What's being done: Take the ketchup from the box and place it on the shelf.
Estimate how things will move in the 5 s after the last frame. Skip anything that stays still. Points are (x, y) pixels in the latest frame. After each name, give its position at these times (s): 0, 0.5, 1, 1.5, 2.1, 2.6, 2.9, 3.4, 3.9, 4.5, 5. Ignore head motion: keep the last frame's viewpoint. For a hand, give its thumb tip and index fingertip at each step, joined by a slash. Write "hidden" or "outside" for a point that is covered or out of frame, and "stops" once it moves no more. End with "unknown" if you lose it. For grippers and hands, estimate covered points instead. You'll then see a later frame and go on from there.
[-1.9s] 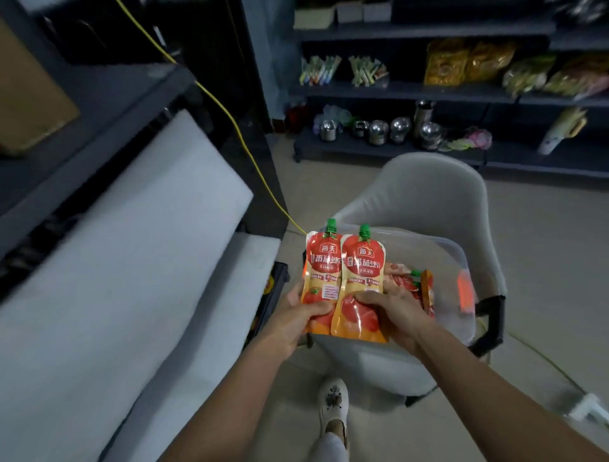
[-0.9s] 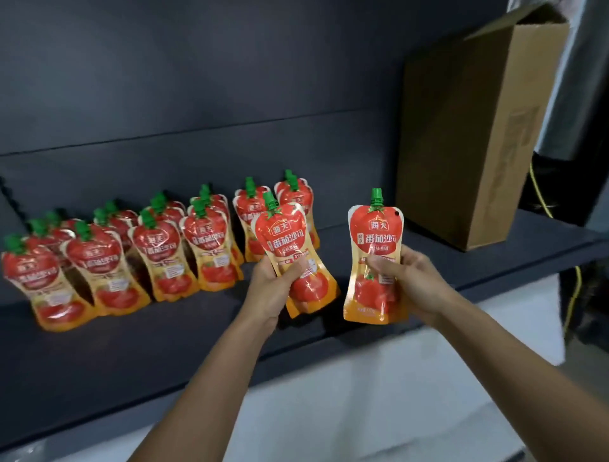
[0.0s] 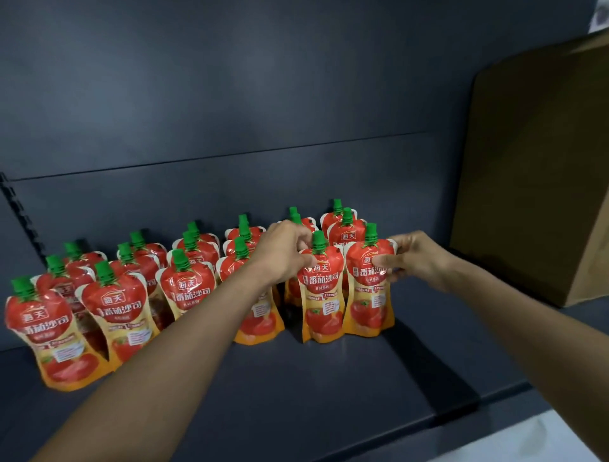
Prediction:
red ketchup pouch with green cap: (322, 291) (309, 281) stops
red ketchup pouch with green cap: (369, 285) (359, 271) stops
left hand: (318, 261)/(311, 250) (301, 253)/(306, 234) (312, 255)/(309, 220) (517, 350)/(491, 309) outside outside outside outside outside outside outside
right hand: (371, 262)/(369, 259) (362, 246)/(359, 247) (364, 254)/(363, 241) (578, 365)/(587, 317) unknown

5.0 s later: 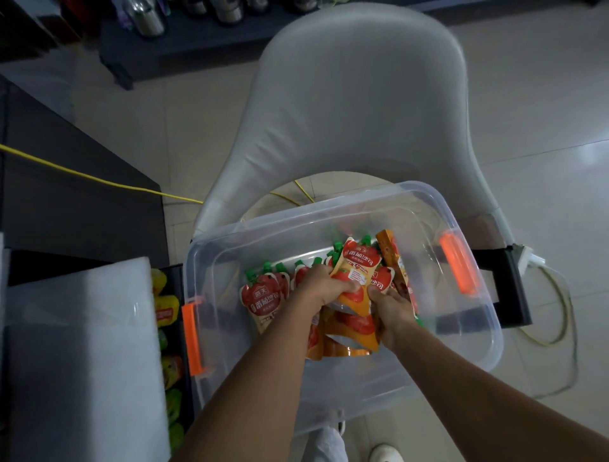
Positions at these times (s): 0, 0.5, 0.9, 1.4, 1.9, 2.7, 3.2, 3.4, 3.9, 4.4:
red ketchup pouch with green cap: (354, 276) (319, 340) outside hidden hidden hidden hidden hidden hidden hidden
red ketchup pouch with green cap: (362, 316) (388, 343) outside hidden hidden hidden hidden hidden hidden hidden
left hand: (363, 286)/(344, 277) (348, 367)/(323, 328) outside unknown
right hand: (367, 285)/(368, 285) (382, 310)/(376, 299) outside unknown

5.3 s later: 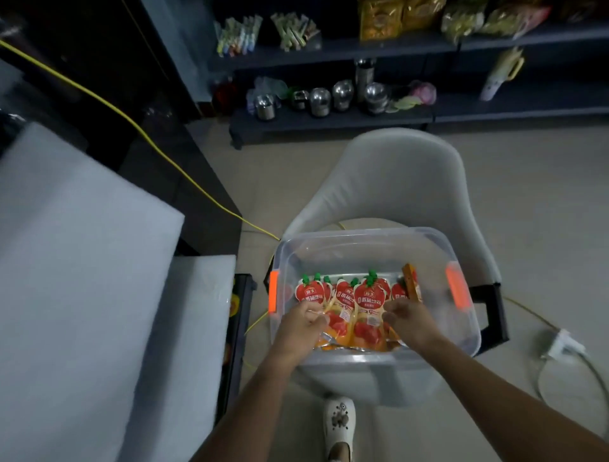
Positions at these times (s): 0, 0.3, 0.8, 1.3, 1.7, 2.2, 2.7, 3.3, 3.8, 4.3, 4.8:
red ketchup pouch with green cap: (340, 314) (340, 314) (343, 314) (343, 302) (313, 374) outside hidden hidden hidden hidden hidden
red ketchup pouch with green cap: (368, 313) (368, 313) (368, 314) (382, 297) (387, 378) outside hidden hidden hidden hidden hidden
left hand: (328, 316)/(325, 309) (342, 300)/(335, 292) (350, 301)/(347, 301) (346, 287)/(347, 286) (315, 375)/(312, 363) outside unknown
right hand: (385, 319)/(382, 318) (373, 306)/(374, 306) (369, 302)/(372, 304) (383, 283)/(383, 278) (381, 350)/(374, 337) outside unknown

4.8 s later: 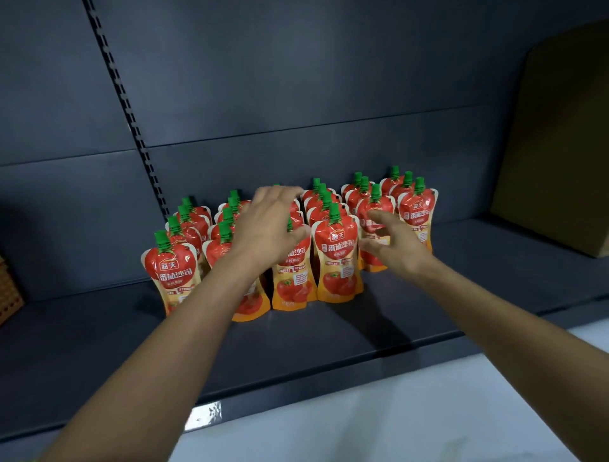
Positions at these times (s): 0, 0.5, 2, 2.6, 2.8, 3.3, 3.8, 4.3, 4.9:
left hand: (310, 227)/(301, 186) outside/(606, 342) outside outside outside outside outside outside outside
right hand: (360, 238)/(368, 210) outside outside outside outside outside outside outside outside

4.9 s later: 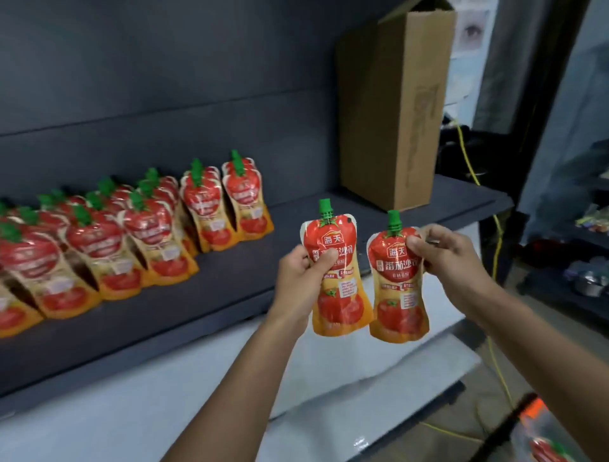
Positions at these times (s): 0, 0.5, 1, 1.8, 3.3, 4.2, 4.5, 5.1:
red ketchup pouch with green cap: (336, 273) (224, 221) (216, 234) (210, 226) stops
red ketchup pouch with green cap: (398, 283) (268, 213) (266, 220) (251, 214) stops
left hand: (336, 251)/(334, 246) (226, 209)/(222, 202) (220, 214)/(216, 201) (212, 206)/(209, 192) (338, 243)/(330, 210) outside outside outside/(528, 459)
right hand: (408, 239)/(412, 247) (278, 180)/(281, 187) (270, 202)/(269, 202) (254, 193)/(251, 193) (357, 252)/(363, 225) outside outside outside

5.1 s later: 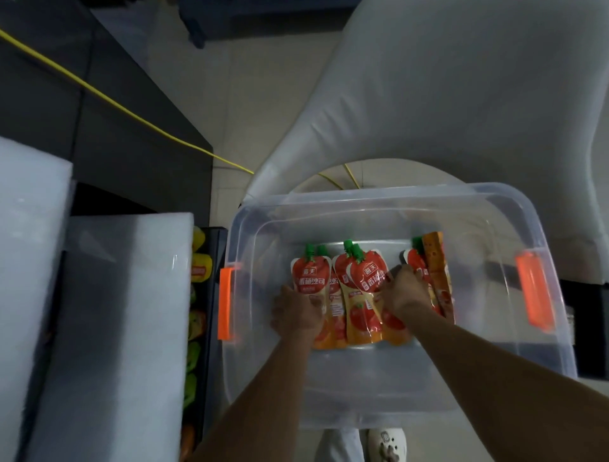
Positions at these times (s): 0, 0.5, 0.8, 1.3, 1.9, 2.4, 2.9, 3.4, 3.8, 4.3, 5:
red ketchup pouch with green cap: (312, 297) (329, 291) (325, 325) hidden hidden hidden hidden hidden hidden hidden hidden
red ketchup pouch with green cap: (379, 293) (375, 298) (402, 317) hidden hidden hidden hidden hidden hidden hidden hidden
left hand: (317, 296)/(285, 290) (345, 293)/(331, 284) (347, 310)/(328, 291) unknown
right hand: (384, 284)/(390, 281) (379, 294)/(391, 298) (400, 285)/(394, 294) unknown

